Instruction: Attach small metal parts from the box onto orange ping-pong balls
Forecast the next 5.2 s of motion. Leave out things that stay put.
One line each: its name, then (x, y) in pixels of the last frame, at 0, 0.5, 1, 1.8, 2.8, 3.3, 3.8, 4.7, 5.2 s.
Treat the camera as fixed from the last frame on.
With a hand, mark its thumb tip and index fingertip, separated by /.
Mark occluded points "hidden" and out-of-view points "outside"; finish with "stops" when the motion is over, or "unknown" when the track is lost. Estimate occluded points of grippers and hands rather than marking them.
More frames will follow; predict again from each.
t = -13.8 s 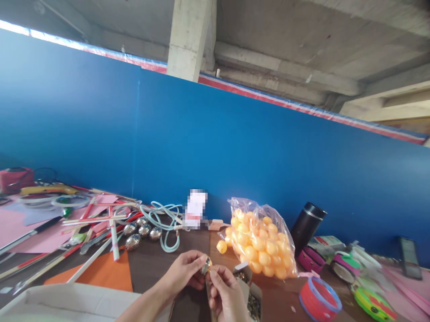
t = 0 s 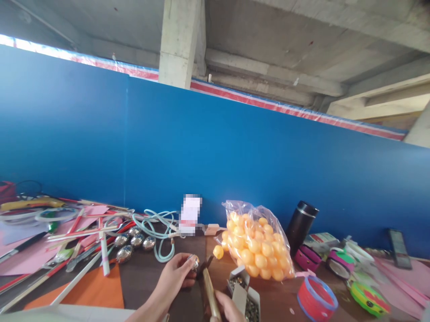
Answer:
metal-studded orange ping-pong ball: (194, 264) (194, 263) (207, 276) (215, 287) (210, 278) (207, 272) (207, 272) (209, 271) (217, 287)
left hand: (195, 255)/(195, 259) (195, 255)/(195, 259) (208, 268)/(211, 268) (217, 302)/(221, 276) (214, 284)/(215, 270) (210, 278)/(210, 265) (210, 277)/(211, 265) (213, 275)/(214, 265) (219, 294)/(222, 277)

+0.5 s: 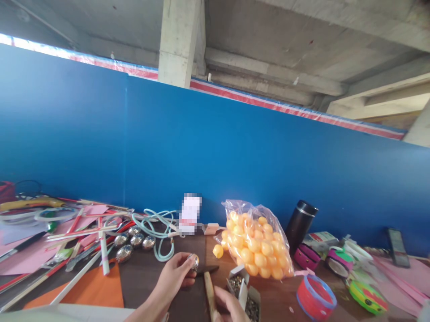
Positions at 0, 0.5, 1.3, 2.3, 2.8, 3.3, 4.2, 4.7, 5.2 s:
metal-studded orange ping-pong ball: (193, 262) (207, 275) (215, 286) (210, 277) (206, 271) (207, 271) (209, 271) (216, 286) (218, 289)
left hand: (195, 254)/(195, 258) (208, 267)/(211, 267) (217, 301)/(221, 275) (213, 283)/(215, 269) (210, 277)/(210, 264) (210, 277)/(210, 264) (213, 274)/(214, 264) (219, 293)/(222, 276) (222, 298)/(224, 278)

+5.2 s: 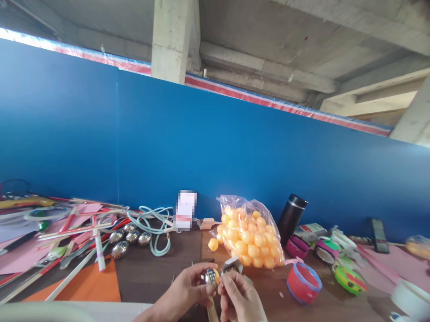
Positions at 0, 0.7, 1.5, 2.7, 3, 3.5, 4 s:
left hand: (216, 286)/(218, 268) (216, 291)/(219, 270) (218, 293)/(220, 273) (217, 294)/(221, 271) (217, 294)/(221, 272) (218, 295)/(222, 272) (218, 297)/(222, 274)

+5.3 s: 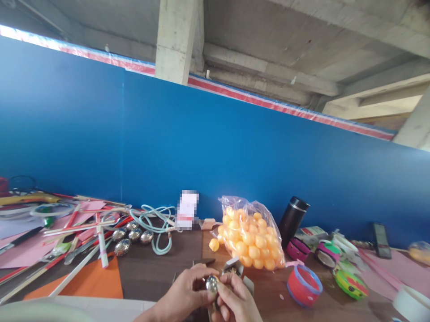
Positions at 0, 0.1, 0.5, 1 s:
right hand: (220, 280)/(221, 285) (221, 278)/(222, 283) (226, 272)/(224, 283) (221, 276)/(222, 284)

